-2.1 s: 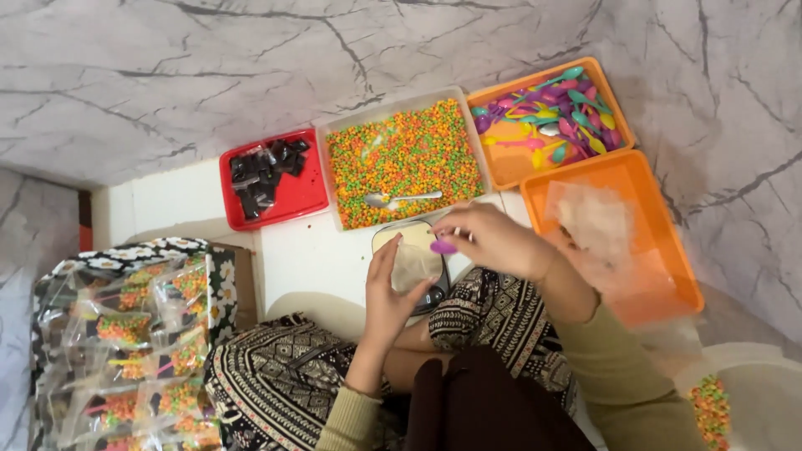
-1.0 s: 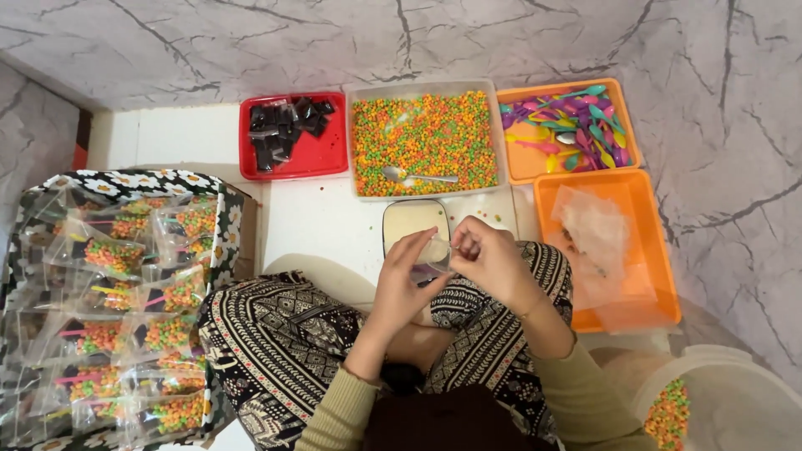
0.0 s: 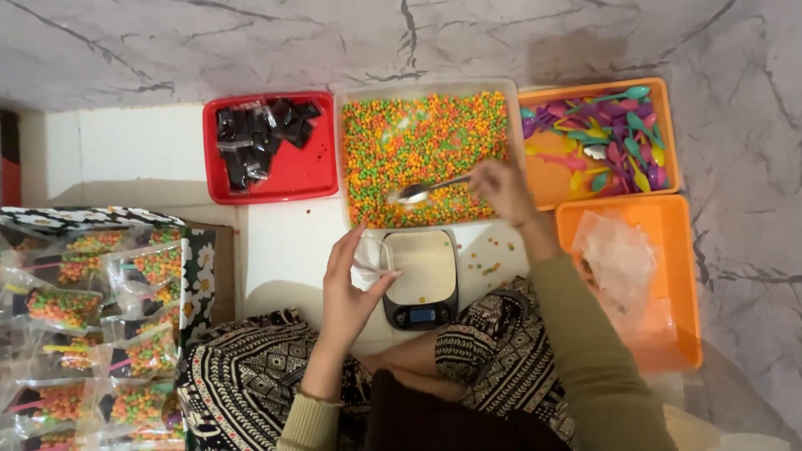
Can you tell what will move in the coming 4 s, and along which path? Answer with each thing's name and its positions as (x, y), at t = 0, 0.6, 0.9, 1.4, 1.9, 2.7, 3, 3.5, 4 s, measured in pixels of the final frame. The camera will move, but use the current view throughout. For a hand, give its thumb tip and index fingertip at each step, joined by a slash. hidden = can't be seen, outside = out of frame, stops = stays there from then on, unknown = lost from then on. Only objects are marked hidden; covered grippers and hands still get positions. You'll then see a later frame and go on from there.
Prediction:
small clear plastic bag: (372, 259) (369, 274) (358, 259) (363, 232) (381, 195) (342, 199) (345, 203) (369, 192) (377, 184)
purple plastic spoon: (371, 268) (367, 284) (354, 268) (357, 245) hidden hidden hidden hidden hidden
metal spoon: (435, 187) (491, 164) (430, 190) (429, 179) (440, 155) (403, 155) (416, 190) (445, 148) (429, 169)
left hand: (399, 273)/(361, 221) (396, 288)/(359, 239) (387, 271)/(348, 220) (386, 246)/(356, 199) (405, 203)/(375, 163) (371, 213)/(336, 170) (370, 215)/(333, 171) (392, 212)/(363, 165) (403, 195)/(376, 160)
right hand: (472, 177)/(469, 174) (519, 154)/(513, 162) (455, 175)/(447, 179) (463, 165)/(457, 166) (484, 128)/(474, 135) (422, 146)/(417, 144) (440, 169)/(435, 172) (497, 122)/(485, 131) (465, 184)/(458, 181)

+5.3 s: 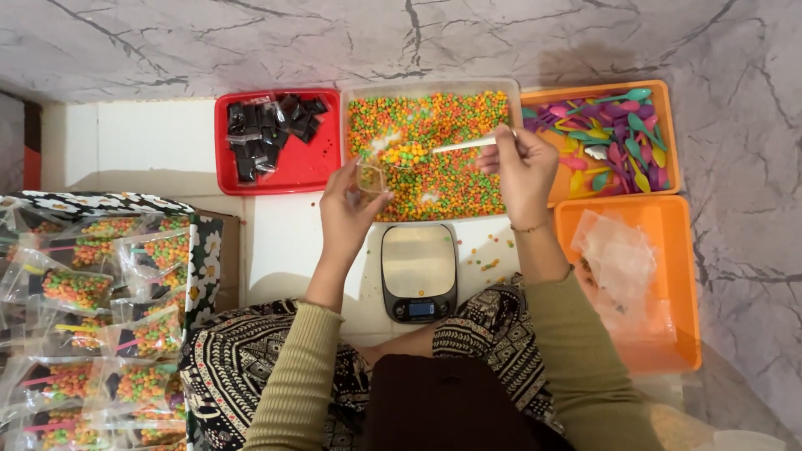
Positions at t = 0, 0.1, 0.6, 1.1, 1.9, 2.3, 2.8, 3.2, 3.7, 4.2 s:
small clear plastic bag: (370, 183) (374, 182) (346, 200) (341, 205) (373, 212) (356, 259) (381, 380) (398, 434) outside (429, 269)
purple plastic spoon: hidden hidden hidden hidden hidden hidden hidden (393, 445) outside (427, 268)
metal spoon: (445, 149) (438, 152) (453, 157) (422, 190) (405, 193) (470, 201) (452, 195) stops
left hand: (395, 197)/(360, 157) (401, 196)/(365, 156) (370, 186)/(358, 174) (371, 211)/(332, 178) (404, 218)/(371, 181) (384, 239)/(363, 216) (423, 326)/(388, 292) (372, 348)/(394, 316) (361, 351)/(369, 328) (343, 329)/(338, 314)
right hand: (502, 129)/(487, 139) (491, 128)/(477, 139) (481, 159)/(474, 157) (451, 184)/(446, 184) (418, 199)/(411, 193) (496, 201)/(492, 202) (399, 351)/(396, 335) (440, 391)/(443, 385) (466, 369)/(465, 356) (464, 255)/(472, 244)

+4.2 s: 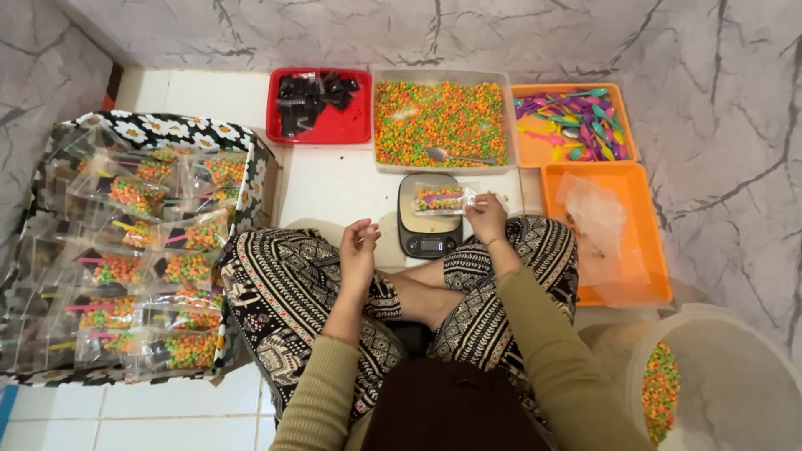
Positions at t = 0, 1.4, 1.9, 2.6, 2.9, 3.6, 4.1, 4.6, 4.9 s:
small clear plastic bag: (442, 199) (431, 198) (431, 198) (426, 187) (388, 162) (301, 146) (311, 163) (375, 204) (416, 230)
dark chocolate sachet: hidden hidden hidden hidden hidden (295, 124) (340, 120) (376, 200) (416, 227)
left hand: (372, 230)/(368, 222) (373, 231)/(369, 223) (376, 231)/(371, 223) (435, 229)/(408, 176) (408, 185)/(388, 143) (321, 153)/(298, 132) (332, 172)/(301, 142) (383, 215)/(369, 173) (426, 240)/(418, 205)
right hand: (468, 207)/(474, 199) (493, 214)/(489, 201) (480, 208)/(487, 204) (442, 186)/(451, 187) (387, 166)/(394, 162) (297, 134)/(292, 121) (345, 121)/(349, 103) (387, 202)/(381, 198) (416, 242)/(418, 229)

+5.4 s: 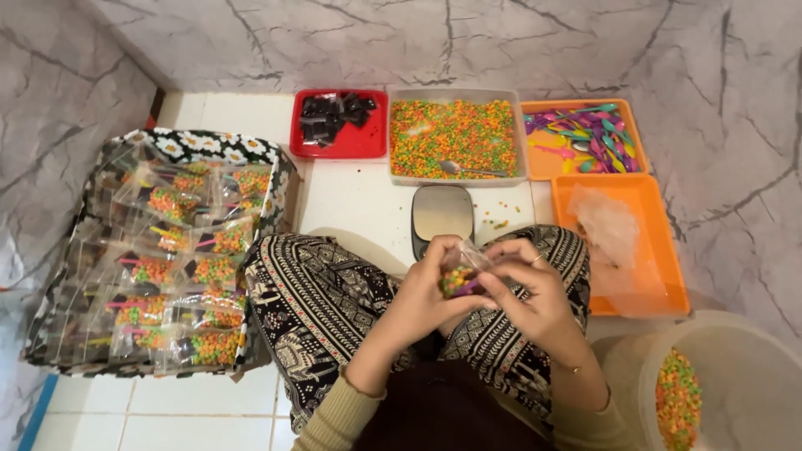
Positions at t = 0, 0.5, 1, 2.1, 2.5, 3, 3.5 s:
small clear plastic bag: (462, 273) (475, 283) (466, 286) (462, 290) (465, 285) (461, 282) (454, 276)
purple plastic spoon: (467, 288) (484, 294) hidden hidden (477, 292) hidden hidden
dark chocolate sachet: (454, 261) (458, 284) (446, 293) (444, 293) (449, 285) (442, 290) (438, 281)
left hand: (495, 305)/(467, 252) (493, 276)/(498, 264) (482, 287)/(487, 278) (482, 286)/(489, 276) (475, 279)/(487, 270) (477, 276)/(484, 270) (468, 286)/(476, 258)
right hand: (483, 276)/(476, 279) (499, 280)/(511, 272) (495, 289)/(510, 278) (496, 289)/(499, 284) (496, 286)/(501, 285) (490, 280)/(491, 277) (485, 279)/(490, 276)

